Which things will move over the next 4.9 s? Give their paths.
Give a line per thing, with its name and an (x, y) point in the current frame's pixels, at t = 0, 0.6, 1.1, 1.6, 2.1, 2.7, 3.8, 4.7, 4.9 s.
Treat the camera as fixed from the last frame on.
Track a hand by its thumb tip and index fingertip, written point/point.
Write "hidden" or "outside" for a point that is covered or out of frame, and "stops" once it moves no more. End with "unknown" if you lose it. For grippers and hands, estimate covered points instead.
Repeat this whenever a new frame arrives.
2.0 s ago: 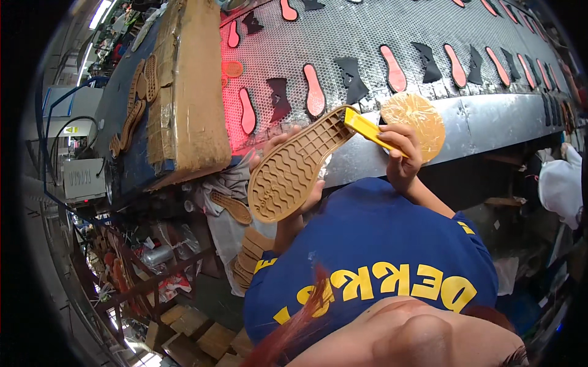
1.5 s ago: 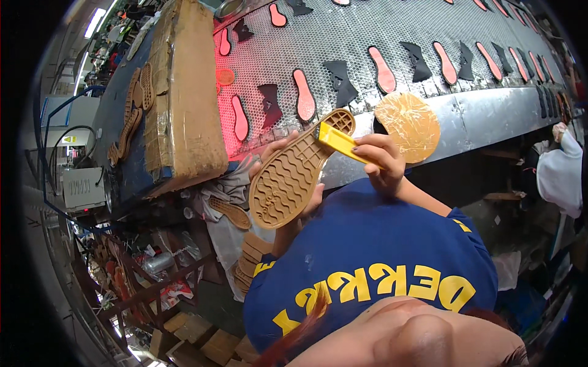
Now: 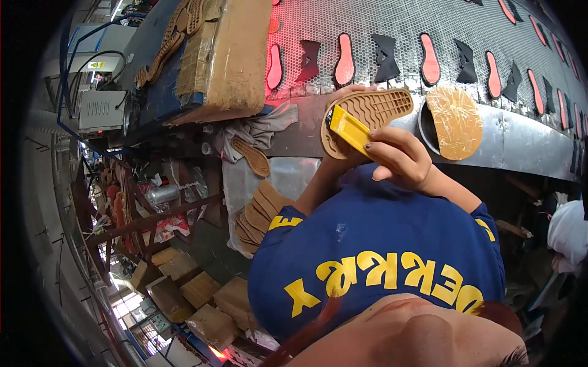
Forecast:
yellow glue brush: (353, 131) (359, 138) (402, 122) (397, 81) (391, 76) (347, 147) (480, 142) (457, 119) (466, 128)
tan rubber sole: (366, 117) (376, 126) (371, 117) (335, 105) (354, 117) (358, 111) (328, 26) (303, 18) (303, 18)
left hand: (354, 107)/(356, 83) (380, 146)/(367, 92) (390, 144)/(370, 84) (310, 69)/(359, 64) (336, 75)/(384, 78) (339, 74)/(373, 71) (305, 23)/(326, 12) (277, 156)/(257, 168) (255, 152)/(242, 162)
right hand: (374, 185)/(373, 144) (382, 185)/(380, 151) (415, 151)/(428, 134) (408, 86)/(407, 71) (399, 82)/(396, 67) (368, 146)/(357, 142) (489, 146)/(489, 139) (463, 121)/(462, 113) (469, 126)/(469, 121)

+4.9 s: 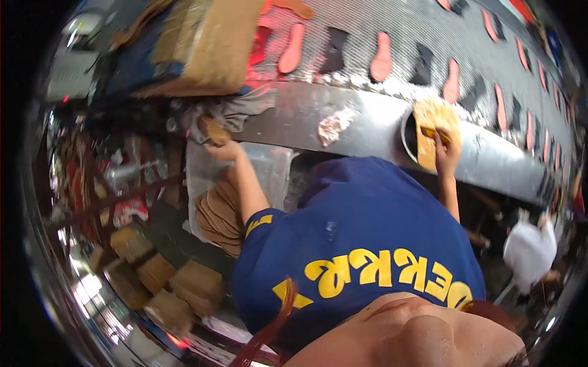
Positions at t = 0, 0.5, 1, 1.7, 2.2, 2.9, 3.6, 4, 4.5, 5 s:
yellow glue brush: (434, 134) (426, 137) (420, 139) (459, 114) (440, 103) (408, 119) (383, 144) (376, 157) (387, 162) (399, 170)
tan rubber sole: (215, 131) (276, 105) (324, 82) (426, 123) (440, 139) (431, 139) (410, 129) (404, 127) (417, 139) (451, 163)
left hand: (221, 133)/(207, 143) (272, 103)/(267, 105) (310, 96)/(315, 89) (348, 114)/(378, 121) (358, 130)/(383, 132) (348, 125)/(379, 133) (339, 114)/(370, 117) (329, 109)/(367, 113) (342, 104)/(379, 117) (371, 105)/(403, 139)
right hand: (436, 133)/(437, 128) (420, 143)/(421, 136) (422, 141)/(424, 136) (463, 129)/(466, 122) (434, 118)/(445, 110) (413, 140)/(418, 128) (388, 163)/(391, 152) (384, 176)/(387, 163) (402, 177)/(398, 165) (426, 178)/(420, 174)

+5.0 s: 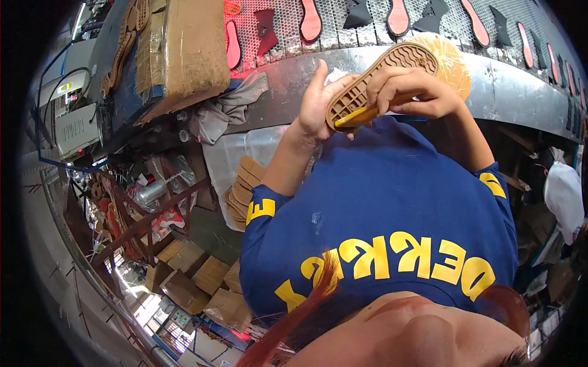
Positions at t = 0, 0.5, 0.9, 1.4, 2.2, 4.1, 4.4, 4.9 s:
yellow glue brush: (358, 116) (433, 65) (426, 68) (419, 70) (386, 59) (323, 103) (381, 56) (314, 26)
tan rubber sole: (379, 83) (336, 44) (299, 78) (309, 77) (324, 88) (339, 69) (306, 56) (296, 75)
left hand: (315, 59)/(372, 81) (321, 75)/(335, 55) (349, 95)/(300, 43) (334, 103)/(284, 51) (350, 120)/(300, 61) (321, 68)/(333, 49) (272, 64)/(290, 32) (249, 48)/(302, 29)
right hand: (396, 116)/(387, 112) (441, 67)/(439, 61) (414, 87)/(411, 81) (434, 73)/(429, 68) (398, 79)/(402, 68) (348, 144)/(350, 113) (390, 73)/(406, 69) (338, 42)/(328, 33)

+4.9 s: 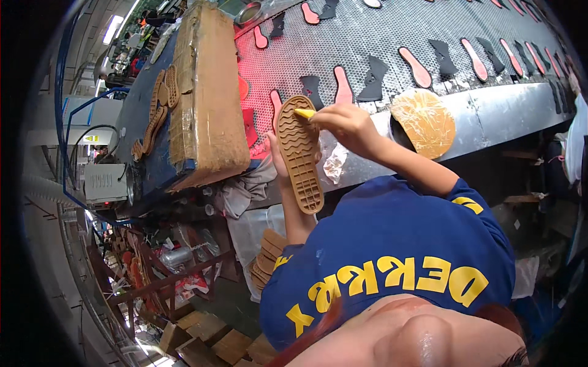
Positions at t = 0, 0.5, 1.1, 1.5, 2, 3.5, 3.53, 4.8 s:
yellow glue brush: (308, 114) (306, 162) (320, 161) (353, 96) (438, 117) (384, 123) (384, 123) (391, 124)
tan rubber sole: (300, 152) (313, 161) (340, 142) (336, 141) (307, 86) (270, 66) stops
tan rubber sole: (275, 239) (275, 239) (275, 239) (275, 239) (275, 239) (283, 251) (284, 249) (270, 222)
left hand: (264, 134)/(301, 115) (279, 136)/(311, 121) (296, 122)/(321, 107) (296, 131)/(318, 114) (269, 94)/(282, 79) (299, 252)/(290, 265) (299, 251)/(290, 263) (307, 230)/(295, 234)
right hand: (327, 123)/(317, 118) (327, 161)/(317, 160) (342, 159)/(329, 158) (369, 96)/(366, 87) (450, 117)/(449, 112) (393, 115)/(389, 110) (394, 115)/(390, 110) (399, 116)/(397, 114)

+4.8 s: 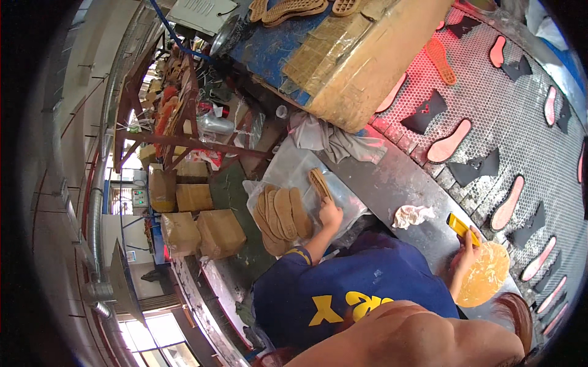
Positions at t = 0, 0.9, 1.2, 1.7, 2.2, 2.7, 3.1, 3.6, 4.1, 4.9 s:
yellow glue brush: (461, 228) (463, 247) (468, 244) (468, 241) (480, 254) (481, 244) (501, 248) (497, 241) (499, 254) (503, 252)
tan rubber sole: (321, 186) (351, 226) stops
small bunch of tan soles: (292, 213) (292, 213) (295, 216) (302, 211) (299, 216) (335, 183) (335, 183) (335, 183) (335, 183) hidden
bunch of tan soles: (272, 214) (272, 214) (272, 214) (272, 214) (272, 214) (272, 214) (280, 221) (286, 219) (288, 211) (353, 175)
pair of tan soles: (270, 239) (270, 239) (270, 239) (270, 239) (270, 239) (270, 239) (270, 239) (270, 239) (270, 239) (284, 243)
left hand: (338, 207)/(327, 201) (339, 214)/(331, 200) (305, 225)/(283, 237) (321, 213)/(301, 214) (304, 209)/(297, 207) (308, 191)/(286, 190) (294, 239)/(271, 250) (296, 234)/(280, 236) (294, 212)/(287, 210) (292, 252)/(279, 263)
right hand: (470, 232)/(472, 227) (472, 253)/(476, 247) (478, 250)/(480, 241) (476, 242)/(478, 237) (488, 257)/(490, 251) (487, 247)/(490, 238) (508, 252)/(510, 245) (505, 243)/(507, 236) (506, 258)/(509, 250) (511, 256)/(514, 247)

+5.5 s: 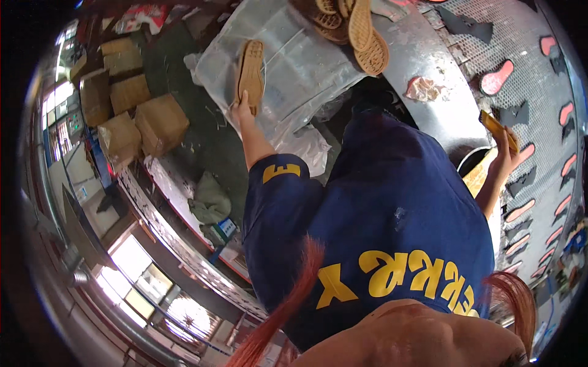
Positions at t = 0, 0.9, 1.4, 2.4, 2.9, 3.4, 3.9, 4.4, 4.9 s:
yellow glue brush: (497, 129) (488, 128) (496, 173) (473, 173) (483, 180) (493, 188) (541, 238) (542, 236) (532, 226)
pair of tan soles: (250, 77) outside outside hidden hidden hidden hidden hidden hidden
tan rubber sole: (360, 22) (360, 22) (360, 22) (395, 38) (411, 63) (487, 102) (506, 150) (507, 163) (506, 160)
left hand: (246, 92)/(241, 98) (243, 1)/(244, 1) outside (402, 43)/(410, 33) (450, 81)/(451, 85) (492, 121)/(494, 135) (509, 179)/(508, 183) (508, 209)/(507, 191) (516, 188)/(510, 194)
right hand: (503, 133)/(515, 128) (495, 132)/(496, 127) (500, 176)/(502, 173) (470, 176)/(473, 173) (469, 169)/(473, 169) (493, 201)/(495, 196) (527, 247)/(534, 240) (527, 242)/(536, 239) (511, 240)/(524, 237)

